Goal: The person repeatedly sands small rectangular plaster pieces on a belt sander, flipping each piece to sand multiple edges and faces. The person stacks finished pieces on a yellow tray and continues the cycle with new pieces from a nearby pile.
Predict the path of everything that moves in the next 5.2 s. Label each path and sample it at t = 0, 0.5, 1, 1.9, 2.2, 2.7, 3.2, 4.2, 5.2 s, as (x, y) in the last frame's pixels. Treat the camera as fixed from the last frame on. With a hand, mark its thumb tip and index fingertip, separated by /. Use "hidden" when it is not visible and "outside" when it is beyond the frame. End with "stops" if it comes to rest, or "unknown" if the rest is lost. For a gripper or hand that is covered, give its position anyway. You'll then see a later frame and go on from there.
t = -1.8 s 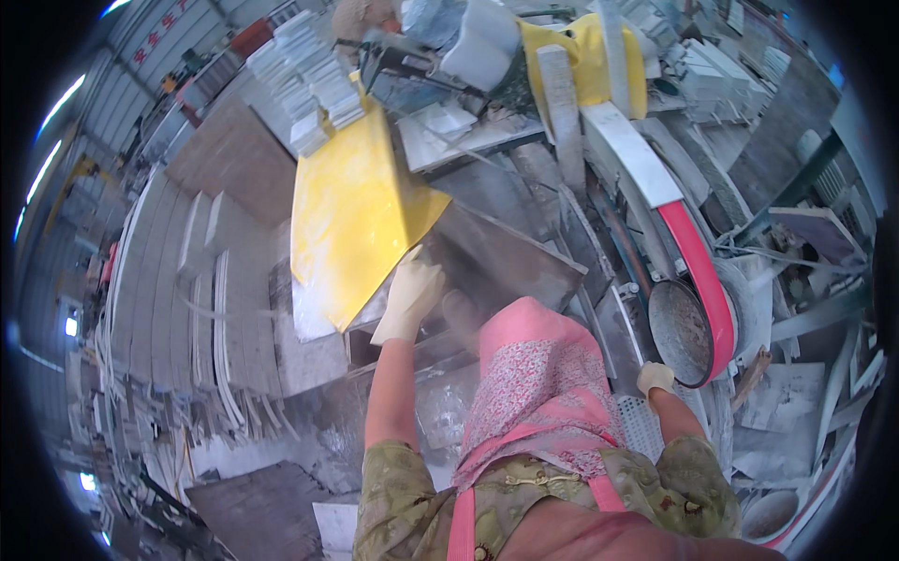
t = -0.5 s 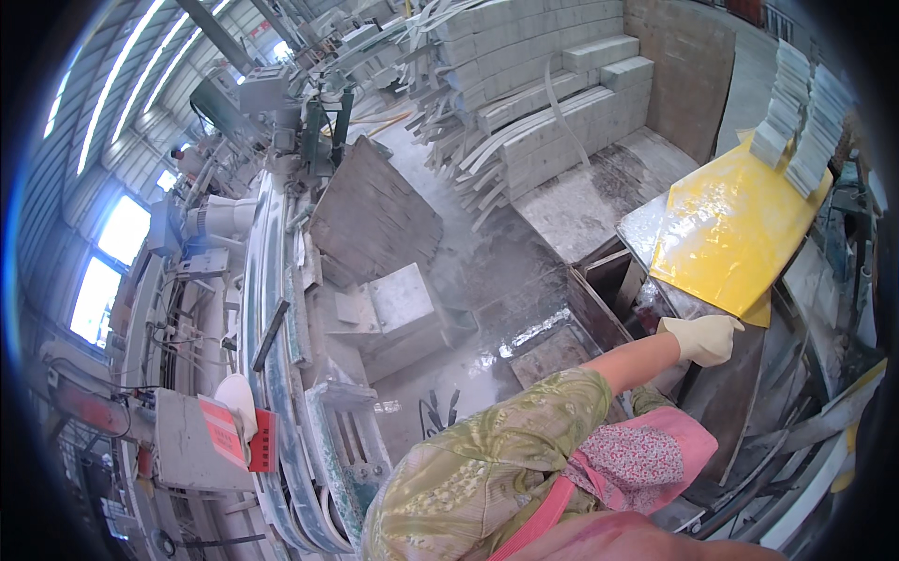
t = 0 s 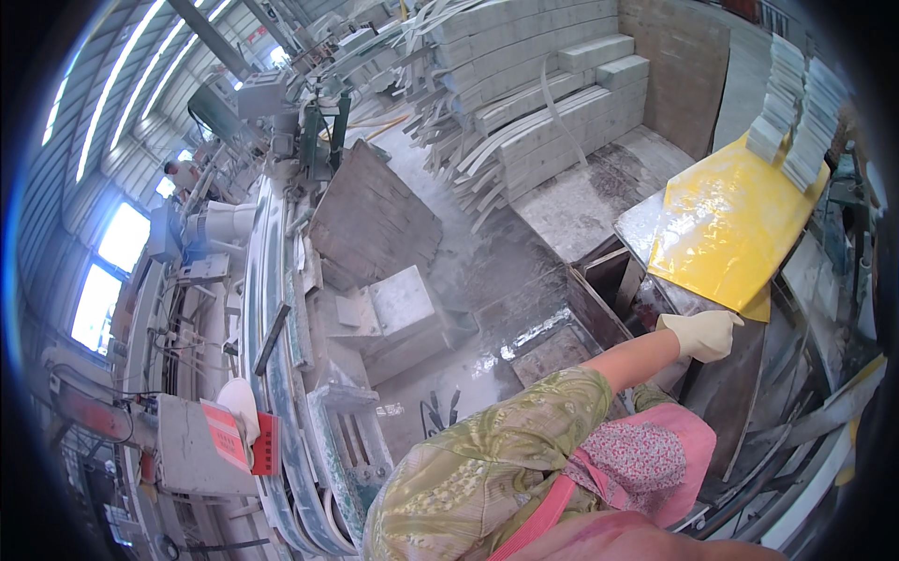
right hand: (627, 539)/(631, 540) (621, 546)/(623, 548) (614, 551)/(615, 553) (615, 555)/(617, 557) stops

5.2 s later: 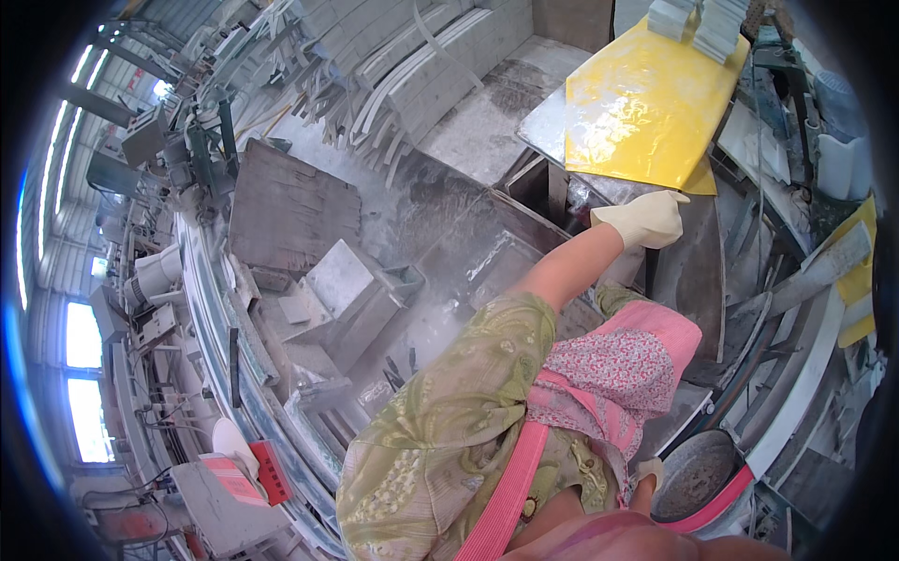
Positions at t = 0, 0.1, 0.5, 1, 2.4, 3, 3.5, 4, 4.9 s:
small bunch of white rectangular tiles: (764, 452) (764, 452) (764, 452) (764, 452) (764, 452) (790, 508) (787, 508) (796, 469) (733, 195)
left hand: (667, 234)/(659, 232) (666, 234)/(658, 232) (667, 233)/(660, 230) (666, 235)/(658, 235) (667, 224)/(664, 220) (669, 221)/(662, 219) (669, 222)/(662, 219) (665, 222)/(661, 219) (664, 206)/(666, 153)
right hand: (642, 465)/(644, 463) (642, 465)/(644, 463) (643, 465)/(644, 463) (640, 467)/(643, 465) (633, 458)/(634, 455) (721, 468)/(757, 464) (727, 474)/(754, 470) (742, 453)/(772, 444) (735, 196)/(721, 193)

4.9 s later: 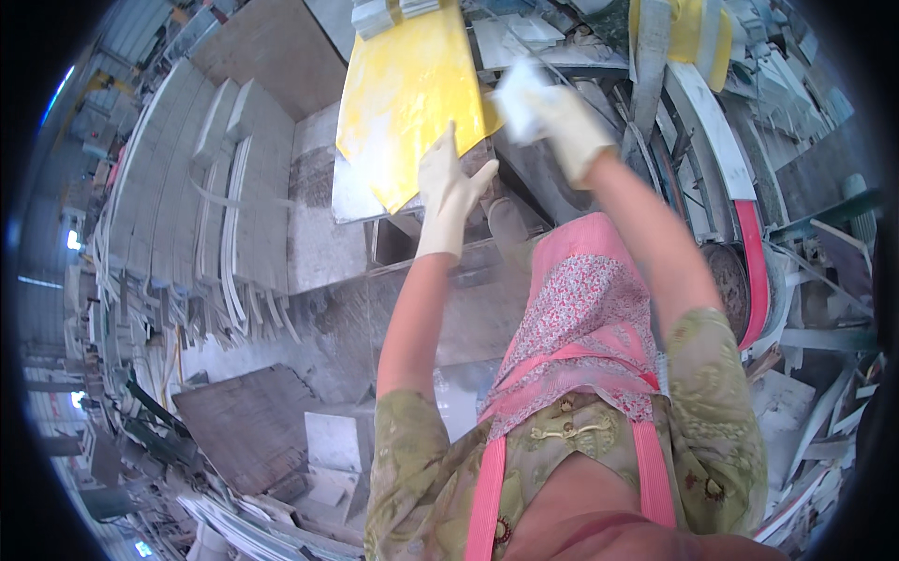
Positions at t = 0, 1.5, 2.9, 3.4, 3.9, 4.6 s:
small bunch of white rectangular tiles: (521, 100) (387, 165) (415, 146) (408, 152) stops
small bunch of white rectangular tiles: (736, 175) (732, 157) (422, 144) (416, 153) stops
left hand: (486, 162)/(449, 124) (412, 169)/(398, 178) (448, 160)/(399, 152) (436, 171)/(409, 160) (432, 171)/(413, 174) (430, 171)/(403, 171)
right hand: (524, 97)/(514, 106) (720, 174)/(720, 144) (416, 160)/(416, 138) (628, 138)/(632, 115) (719, 211)/(738, 195) (720, 219)/(740, 203)

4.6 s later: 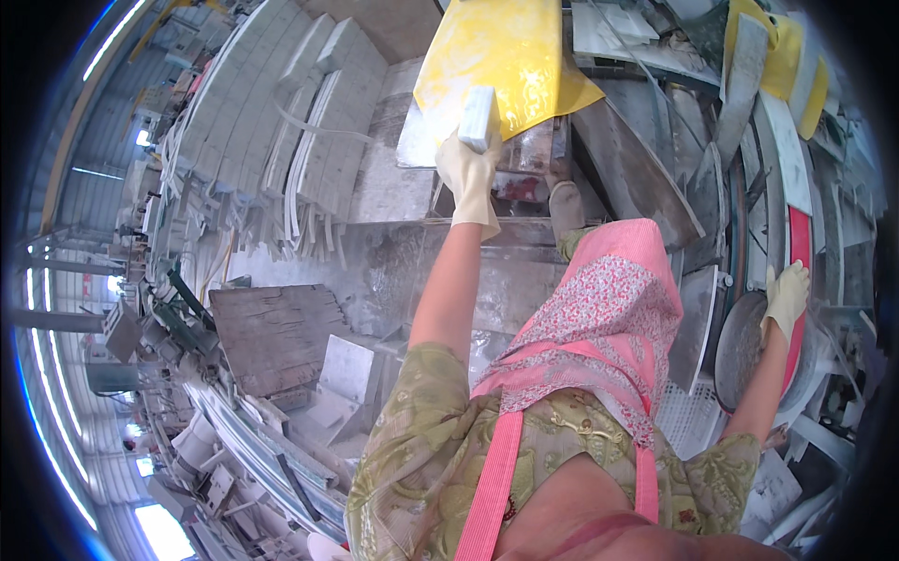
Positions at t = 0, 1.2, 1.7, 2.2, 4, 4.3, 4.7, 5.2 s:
small bunch of white rectangular tiles: (476, 116) (487, 115) (487, 117) (488, 115) (459, 116) stops
left hand: (497, 136)/(472, 131) (505, 135)/(486, 143) (504, 135)/(486, 144) (502, 139)/(487, 141) (483, 135)/(456, 125) (486, 134)/(452, 119) (477, 134)/(455, 124) (482, 137)/(459, 134)
right hand: (776, 271)/(799, 263) (772, 285)/(804, 279) (773, 288)/(799, 288) (795, 293)/(793, 288) (800, 314)/(798, 309) (798, 314)/(797, 310) (793, 322)/(797, 317) (790, 325)/(796, 318)

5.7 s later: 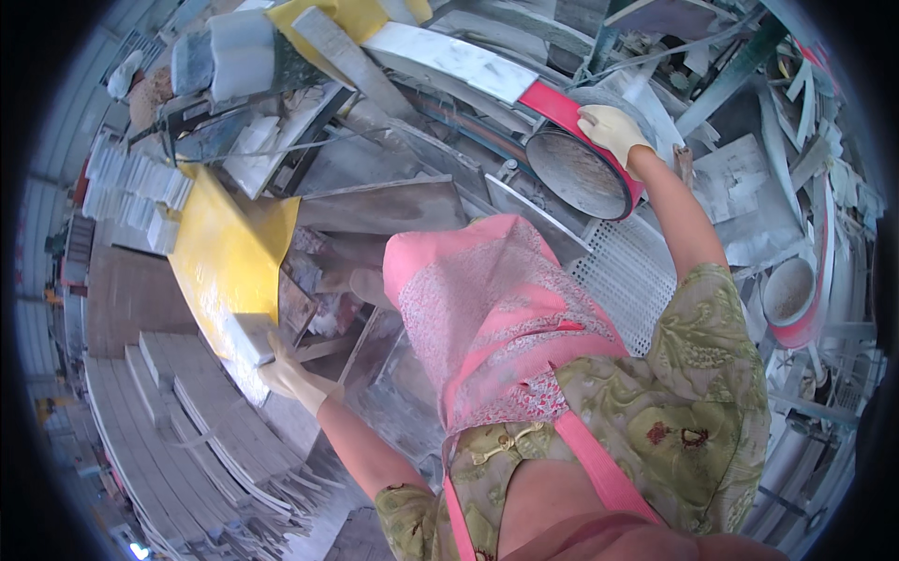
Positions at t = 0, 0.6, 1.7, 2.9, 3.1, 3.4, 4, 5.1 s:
small bunch of white rectangular tiles: (508, 81) (508, 81) (508, 81) (508, 81) (508, 81) (508, 81) (532, 98) (506, 75)
left hand: (273, 329)/(264, 339) (279, 346)/(265, 333) (284, 343)/(262, 331) (279, 346)/(259, 334) (282, 348)/(260, 335) (290, 343)/(264, 337) (272, 332)/(260, 340) (269, 337)/(264, 351)
right hand: (581, 121)/(580, 114) (585, 134)/(586, 133) (596, 138)/(597, 143) (605, 146)/(599, 138) (607, 148)/(601, 139) (610, 148)/(605, 139) (545, 130)/(531, 95) (520, 89)/(502, 67)

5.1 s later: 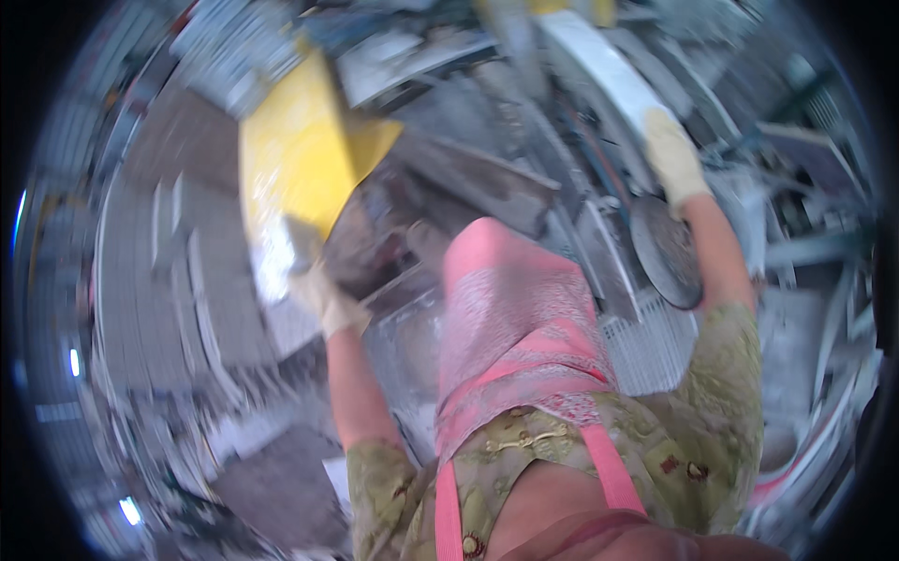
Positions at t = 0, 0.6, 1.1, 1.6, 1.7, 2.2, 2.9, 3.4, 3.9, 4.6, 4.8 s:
small bunch of white rectangular tiles: (295, 244) (306, 222) (299, 210) (294, 212) (292, 212) (285, 223) (281, 232) (293, 216) (290, 209) (294, 204) (295, 204)
small bunch of white rectangular tiles: (649, 121) (384, 143) (304, 215) hidden hidden hidden hidden hidden hidden hidden hidden
small bunch of white rectangular tiles: hidden (641, 102) (641, 102) (641, 102) (641, 102) (635, 102) (613, 71) (383, 142) (300, 209) hidden hidden
left hand: (316, 241)/(302, 251) (330, 230)/(301, 240) (313, 200)/(298, 203) (318, 211)/(301, 217) (317, 213)/(297, 219) (308, 220)/(272, 232) (306, 223)/(273, 239) (316, 207)/(296, 227) (311, 196)/(305, 193) (319, 194)/(297, 192) (317, 197)/(294, 192)
right hand: (656, 142)/(651, 113) (404, 119)/(405, 124) (309, 227)/(326, 214) (506, 117)/(496, 102) (594, 101)/(585, 83) (635, 118)/(637, 93) (617, 84)/(617, 67) (390, 126)/(395, 135) (299, 219)/(305, 210) (609, 162)/(610, 150) (603, 169)/(601, 154)

